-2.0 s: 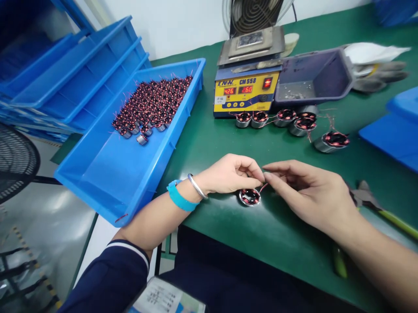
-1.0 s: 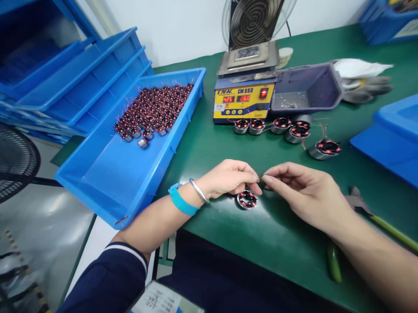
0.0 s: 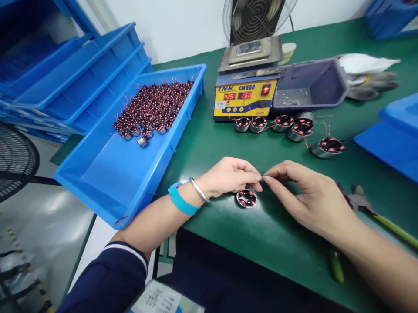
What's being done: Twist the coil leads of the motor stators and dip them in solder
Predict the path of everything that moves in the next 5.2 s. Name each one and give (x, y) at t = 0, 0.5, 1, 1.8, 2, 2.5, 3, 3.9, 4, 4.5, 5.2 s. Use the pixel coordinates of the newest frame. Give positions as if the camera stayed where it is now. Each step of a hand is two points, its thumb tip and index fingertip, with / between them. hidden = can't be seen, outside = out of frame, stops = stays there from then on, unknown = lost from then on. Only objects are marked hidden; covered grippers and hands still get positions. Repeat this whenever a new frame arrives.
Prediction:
copper-wound motor stator: (246, 198) (246, 198) (246, 200) (245, 206) (243, 206) (243, 205) (243, 205) (242, 206) (243, 205) (243, 205) (247, 199)
left hand: (262, 178)/(258, 180) (261, 177)/(258, 178) (261, 180)/(258, 181) (261, 190)/(259, 192) (261, 190)/(257, 191) (260, 190)/(258, 190) (260, 190)/(257, 190) (264, 193)/(257, 192) (262, 191)/(257, 191) (262, 192)/(257, 191) (267, 182)/(258, 181)
right hand: (266, 176)/(264, 183) (269, 178)/(259, 179) (269, 181)/(261, 183) (260, 182)/(268, 201) (259, 190)/(265, 196) (270, 186)/(266, 187) (273, 189)/(261, 189) (261, 189)/(263, 198) (265, 190)/(262, 188) (262, 185)/(269, 204) (264, 187)/(270, 183)

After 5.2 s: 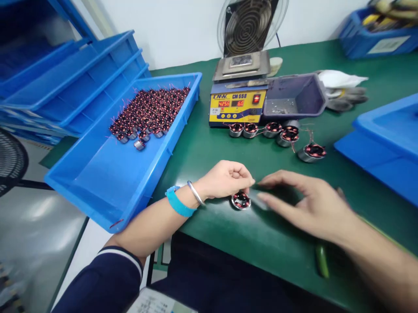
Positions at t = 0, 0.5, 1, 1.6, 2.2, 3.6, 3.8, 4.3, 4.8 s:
copper-wound motor stator: (240, 201) (244, 197) (276, 135) (232, 150) (235, 158) (233, 164) (234, 164) stops
left hand: (259, 185)/(250, 184) (219, 137)/(217, 143) (247, 143)/(234, 153) (228, 133)/(219, 142) (225, 131)/(219, 139) (226, 145)/(225, 142) (228, 145)/(226, 142) (228, 147)/(223, 145) (228, 153)/(221, 148)
right hand: (256, 189)/(262, 186) (238, 201)/(241, 188) (268, 131)/(266, 121) (229, 162)/(228, 144) (230, 167)/(238, 152) (221, 172)/(234, 160) (222, 172)/(235, 160) stops

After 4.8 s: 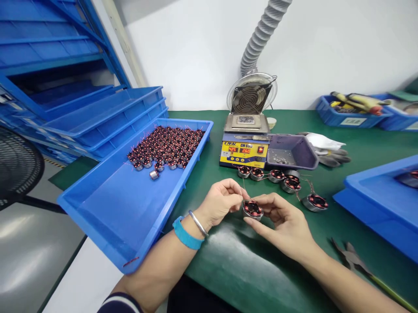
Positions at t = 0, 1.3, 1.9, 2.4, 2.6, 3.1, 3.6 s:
left hand: (245, 199)/(238, 193) (240, 198)/(249, 193) (252, 196)/(240, 194) (240, 199)/(249, 198) (238, 201)/(247, 194) (258, 194)/(247, 191) (226, 164)/(218, 176)

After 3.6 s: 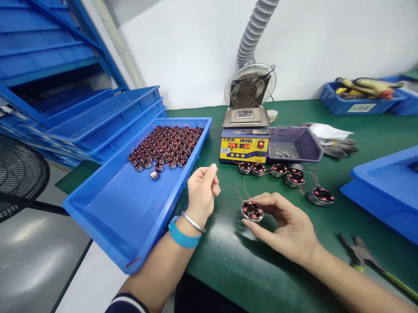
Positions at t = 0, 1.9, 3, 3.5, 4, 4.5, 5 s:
copper-wound motor stator: (252, 212) hidden hidden hidden (286, 78) (360, 79) (267, 90)
left hand: (223, 161)/(217, 173) (270, 243)/(260, 225) (269, 244)/(258, 227) (272, 245)/(257, 225) (265, 236)/(255, 218) (265, 231)/(255, 211) (262, 227)/(251, 208)

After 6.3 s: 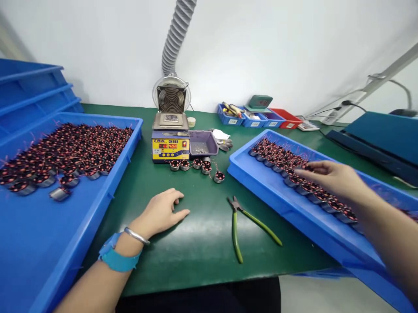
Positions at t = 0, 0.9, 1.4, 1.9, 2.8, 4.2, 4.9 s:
copper-wound motor stator: (219, 177) (219, 179) (189, 216) (186, 219) (187, 218) (187, 223) (189, 222)
left hand: (186, 209)/(182, 201) (187, 213)/(183, 200) (193, 206)/(187, 211) (179, 193)/(177, 191) (193, 204)/(190, 206) (191, 210)/(187, 203) (196, 206)/(191, 206)
right hand: (291, 169)/(301, 166) (210, 181)/(216, 173) (178, 220)/(191, 218) (180, 211)/(184, 202) (191, 202)/(186, 196) (192, 202)/(193, 204) (194, 200)/(197, 201)

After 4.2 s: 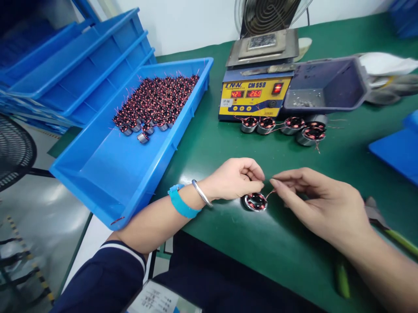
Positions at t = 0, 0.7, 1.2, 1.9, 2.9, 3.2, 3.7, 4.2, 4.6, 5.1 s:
left hand: (265, 189)/(261, 179) (277, 188)/(267, 184) (280, 187)/(271, 186) (277, 187)/(272, 186) (277, 186)/(276, 192) (274, 190)/(270, 198) (270, 186)/(266, 188) (269, 185)/(266, 186) (284, 189)/(268, 188) (284, 191)/(266, 191)
right hand: (271, 181)/(271, 183) (280, 179)/(280, 181) (277, 178)/(275, 180) (276, 178)/(276, 181) (288, 174)/(274, 171) (279, 184)/(268, 185) (286, 178)/(279, 181) (280, 188)/(272, 189) (280, 189)/(271, 193) (278, 191)/(270, 194)

